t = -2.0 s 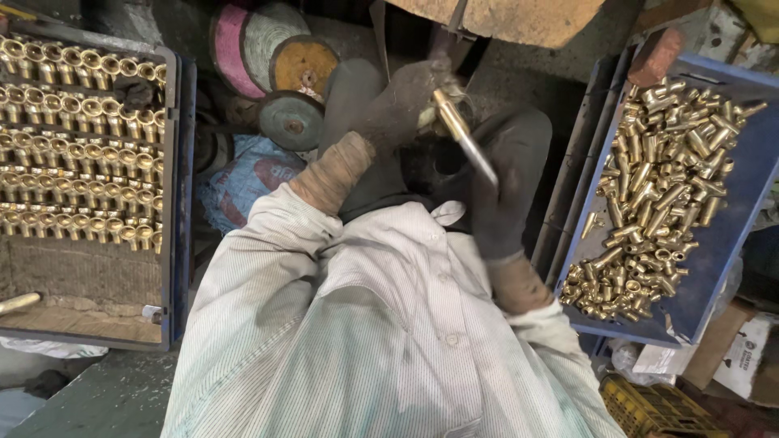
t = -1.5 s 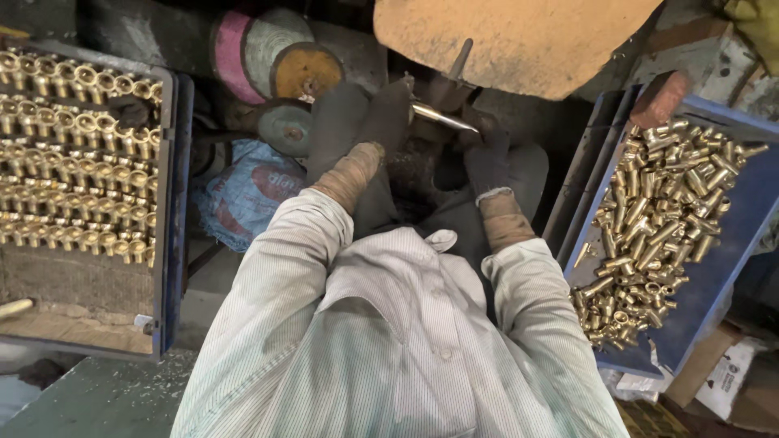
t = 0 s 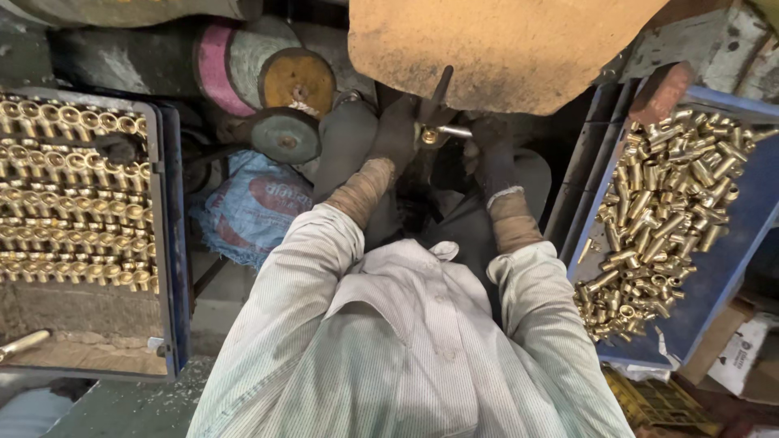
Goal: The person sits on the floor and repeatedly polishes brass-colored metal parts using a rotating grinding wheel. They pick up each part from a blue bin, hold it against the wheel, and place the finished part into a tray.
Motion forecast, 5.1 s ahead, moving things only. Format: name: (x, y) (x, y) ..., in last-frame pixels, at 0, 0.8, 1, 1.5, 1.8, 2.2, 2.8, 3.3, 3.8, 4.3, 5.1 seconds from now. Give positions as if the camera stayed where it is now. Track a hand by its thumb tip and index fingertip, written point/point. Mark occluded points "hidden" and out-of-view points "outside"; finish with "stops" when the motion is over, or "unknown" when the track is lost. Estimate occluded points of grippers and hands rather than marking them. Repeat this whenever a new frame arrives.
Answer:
brass tee fitting: (428, 134) (310, 226) (184, 241) (126, 296) (154, 281) (174, 279) (158, 285) hidden hidden hidden hidden
brass tee fitting: hidden hidden hidden hidden hidden hidden hidden hidden hidden (630, 265) (577, 246)
steel rod: (456, 131) (379, 205) (378, 208) (367, 236) (360, 238) (358, 239) (356, 244) (386, 231) (488, 255) (649, 270) (622, 252)
dirty gray rag: (416, 134) (298, 223) (189, 259) (124, 322) (149, 305) hidden hidden hidden (325, 203) (436, 206) (571, 245)
left hand: (414, 109)/(416, 106) (294, 213)/(302, 198) (176, 249)/(170, 237) (96, 315)/(108, 308) (135, 294)/(145, 290) (157, 303)/(159, 296) (152, 299)/(150, 291) (126, 297)/(117, 295) (338, 187)/(343, 176) (444, 205)/(444, 192) (548, 268)/(576, 259)
right hand: (473, 130)/(472, 134) (404, 196)/(394, 203) (397, 200)/(386, 208) (381, 225)/(377, 240) (374, 222)/(371, 236) (377, 227)/(372, 240) (370, 229)/(365, 236) (391, 224)/(383, 227) (498, 242)/(484, 232) (637, 262)/(657, 258) (591, 247)/(600, 233)

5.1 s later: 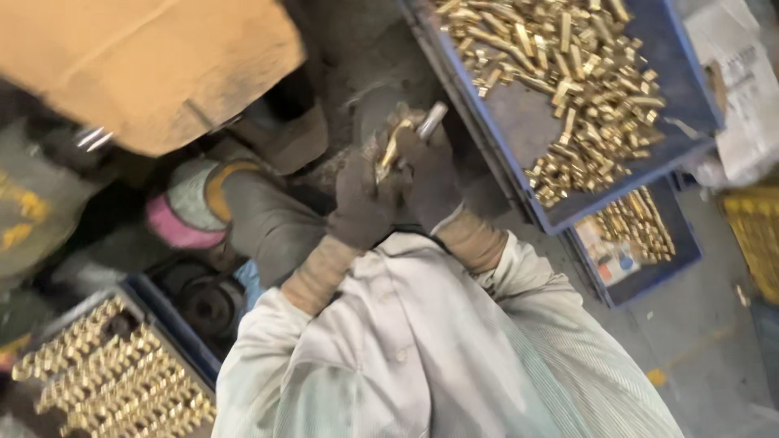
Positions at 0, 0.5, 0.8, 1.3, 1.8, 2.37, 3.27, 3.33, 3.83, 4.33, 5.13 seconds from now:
brass tee fitting: (392, 148) (345, 188) (352, 190) (312, 203) (350, 210) (318, 214) (367, 180) (362, 181) (351, 172) (347, 186) (332, 190)
steel rod: (431, 120) (372, 185) (376, 190) (383, 184) (390, 178) (367, 199) (403, 183) (401, 184) (389, 177) (387, 186) (377, 178)
dirty gray rag: (385, 152) (318, 208) (324, 200) (288, 212) (339, 234) (305, 238) hidden hidden hidden (292, 174) (310, 192)
left hand: (395, 181)/(392, 159) (324, 193)/(330, 173) (325, 190)/(337, 173) (283, 201)/(303, 183) (325, 215)/(348, 208) (287, 216)/(312, 195) (261, 188)/(257, 177) (252, 184)/(242, 179) (270, 200)/(255, 174) (305, 185)/(295, 155) (291, 184)/(313, 171)
right hand: (403, 139)/(402, 123) (363, 200)/(354, 170) (368, 211)/(361, 195) (387, 182)/(384, 185) (377, 196)/(374, 158) (376, 226)/(364, 174) (422, 180)/(407, 171) (418, 178)/(401, 171) (401, 172)/(390, 187) (402, 169)/(393, 175) (382, 179)/(370, 169)

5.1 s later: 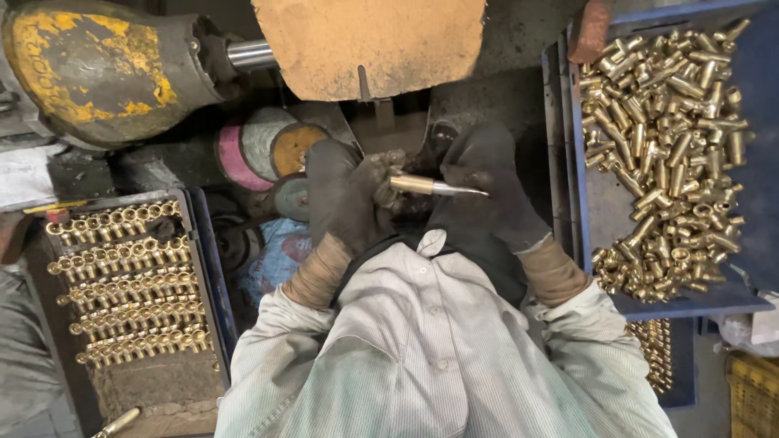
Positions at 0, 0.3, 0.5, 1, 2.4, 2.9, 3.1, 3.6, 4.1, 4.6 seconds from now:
brass tee fitting: (411, 185) (453, 178) (455, 162) (416, 137) (428, 106) (439, 121) (437, 131) (430, 149) (435, 152) (453, 149)
steel rod: (459, 190) (476, 196) (473, 189) (444, 166) (441, 150) (460, 160) (464, 167) (462, 179) (465, 183) (477, 179)
dirty gray rag: (389, 180) (383, 173) (386, 173) (412, 187) (437, 167) (411, 157) (370, 156) hidden hidden hidden
left hand: (376, 166)/(398, 162) (366, 177)/(383, 149) (370, 187)/(385, 141) (420, 203)/(431, 184) (434, 179)/(447, 162) (386, 150)/(406, 132) (343, 136)/(367, 118) (324, 169)/(305, 143) (314, 176)/(304, 150) (329, 191)/(314, 162)
right hand: (463, 192)/(455, 179) (475, 208)/(456, 167) (472, 215)/(450, 159) (434, 184)/(432, 173) (430, 159)/(438, 138) (449, 172)/(456, 136) (449, 188)/(446, 153) (464, 177)/(451, 165) (457, 200)/(459, 168) (465, 195)/(477, 179)

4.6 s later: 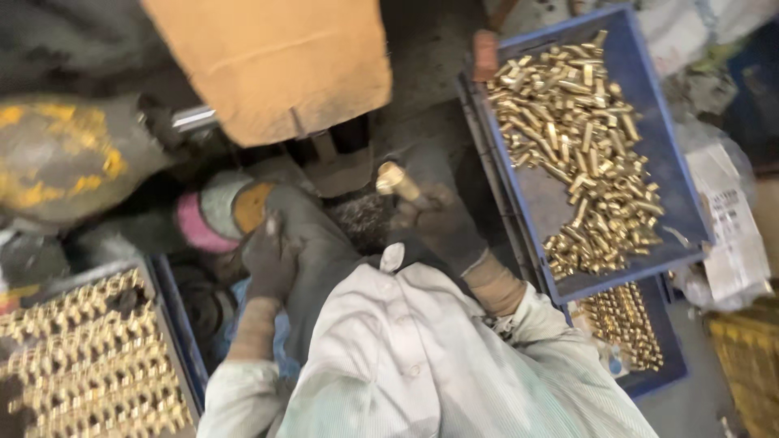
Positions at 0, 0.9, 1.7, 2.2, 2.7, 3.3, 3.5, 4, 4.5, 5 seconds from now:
brass tee fitting: (397, 181) (348, 225) (356, 237) (328, 216) (329, 197) (344, 179) (340, 182) (331, 199) (320, 222) (327, 205)
steel rod: (424, 203) (389, 226) (390, 232) (369, 209) (365, 185) (372, 166) (379, 162) (370, 184) (359, 212) (366, 193)
reddish-brown polishing compound bar: (486, 56) (486, 56) (486, 56) (486, 56) (482, 71) (358, 200) (354, 198) (376, 189) (500, 59) (494, 51)
dirty gray rag: hidden (316, 214) (332, 241) (308, 222) (309, 206) (332, 197) (338, 195) (344, 196) (300, 229) (305, 212)
left hand: (294, 241)/(275, 217) (325, 213)/(323, 213) (333, 228)/(345, 223) (304, 215)/(315, 206) (311, 197)/(315, 193) (321, 174)/(328, 181) (333, 178)/(336, 179) (338, 186)/(335, 180) (312, 235)/(309, 224) (303, 207)/(312, 199)
right hand: (416, 220)/(423, 203) (391, 237)/(381, 210) (372, 239)/(368, 213) (456, 90)/(472, 55) (471, 85)/(478, 68) (351, 192)/(348, 197) (351, 190)/(347, 192) (377, 180)/(371, 178) (477, 73)/(499, 37) (494, 50)/(510, 34)

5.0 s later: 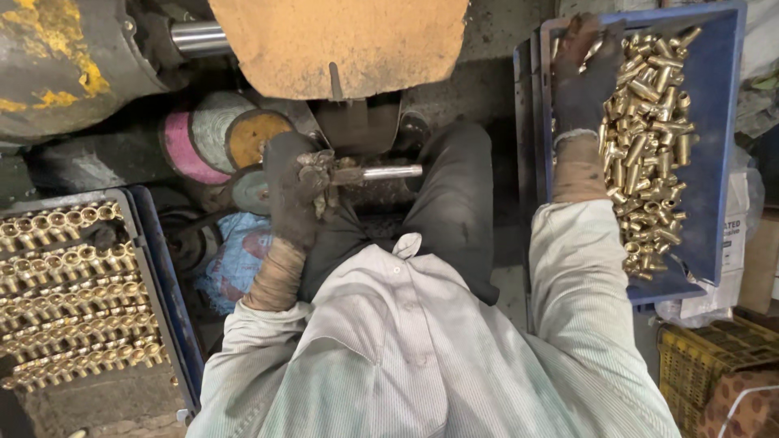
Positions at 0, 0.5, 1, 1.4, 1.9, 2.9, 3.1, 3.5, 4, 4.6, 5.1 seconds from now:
brass tee fitting: (347, 175) (360, 163) (359, 150) (350, 151) (356, 150) (356, 149) (361, 148) (345, 135) (357, 147) (362, 151) (351, 171)
steel rod: (393, 172) (396, 155) (382, 141) (377, 141) (384, 138) (382, 138) (385, 134) (387, 130) (383, 136) (385, 137) (397, 178)
reddish-brown polishing compound bar: (575, 36) (574, 60) stops
dirty gray rag: (320, 178) (336, 157) (330, 143) (326, 138) (330, 138) hidden hidden (315, 126) (329, 133) (327, 146) (326, 159)
left hand: (320, 173)/(331, 164) (340, 165)/(342, 153) (332, 139)/(331, 134) (331, 140)/(331, 138) (338, 150)/(332, 136) (341, 151)/(339, 140) (342, 142)/(339, 126) (326, 131)/(327, 125) (341, 153)/(337, 136) (346, 155)/(340, 138) (323, 163)/(330, 148)
right hand: (576, 36)/(599, 21) (415, 147)/(405, 140) (394, 133)/(394, 128) (399, 121)/(399, 118) (401, 126)/(394, 128) (392, 147)/(391, 137) (392, 148)/(395, 122) (396, 135)/(393, 121) (397, 122)/(396, 127) (398, 124)/(396, 132) (406, 192)/(402, 167)

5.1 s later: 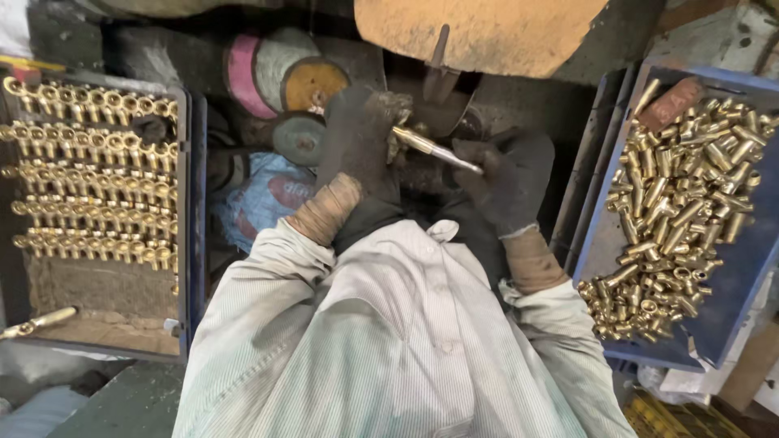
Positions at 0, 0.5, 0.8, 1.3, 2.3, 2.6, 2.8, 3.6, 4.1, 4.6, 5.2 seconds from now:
brass tee fitting: (413, 139) (436, 118) (440, 112) (449, 121) (443, 128) (438, 116) (445, 107) (444, 119) (441, 130) (435, 102) (439, 115)
steel rod: (456, 161) (462, 129) (468, 125) (478, 129) (460, 127) (463, 123) (460, 114) (467, 122) (461, 126) (454, 111) (463, 119)
dirty gray rag: (392, 119) (423, 128) (431, 129) (439, 136) (431, 138) (427, 131) (435, 124) (432, 129) (430, 135) (427, 119) (431, 126)
left hand: (388, 122)/(400, 109) (415, 81)/(436, 100) (418, 87)/(434, 100) (433, 100)/(436, 106) (433, 127)/(433, 117) (430, 97)/(432, 93) (424, 76)/(438, 86) (433, 101)/(442, 103) (430, 104)/(435, 101) (416, 67)/(432, 83) (423, 76)/(440, 101)
right hand: (460, 177)/(465, 151) (463, 132)/(467, 119) (468, 126)/(472, 122) (465, 132)/(465, 121) (473, 121)/(462, 135) (462, 133)/(467, 115) (469, 121)/(470, 103) (464, 135)/(466, 127) (469, 131)/(468, 133) (466, 124)/(464, 92) (470, 125)/(469, 118)

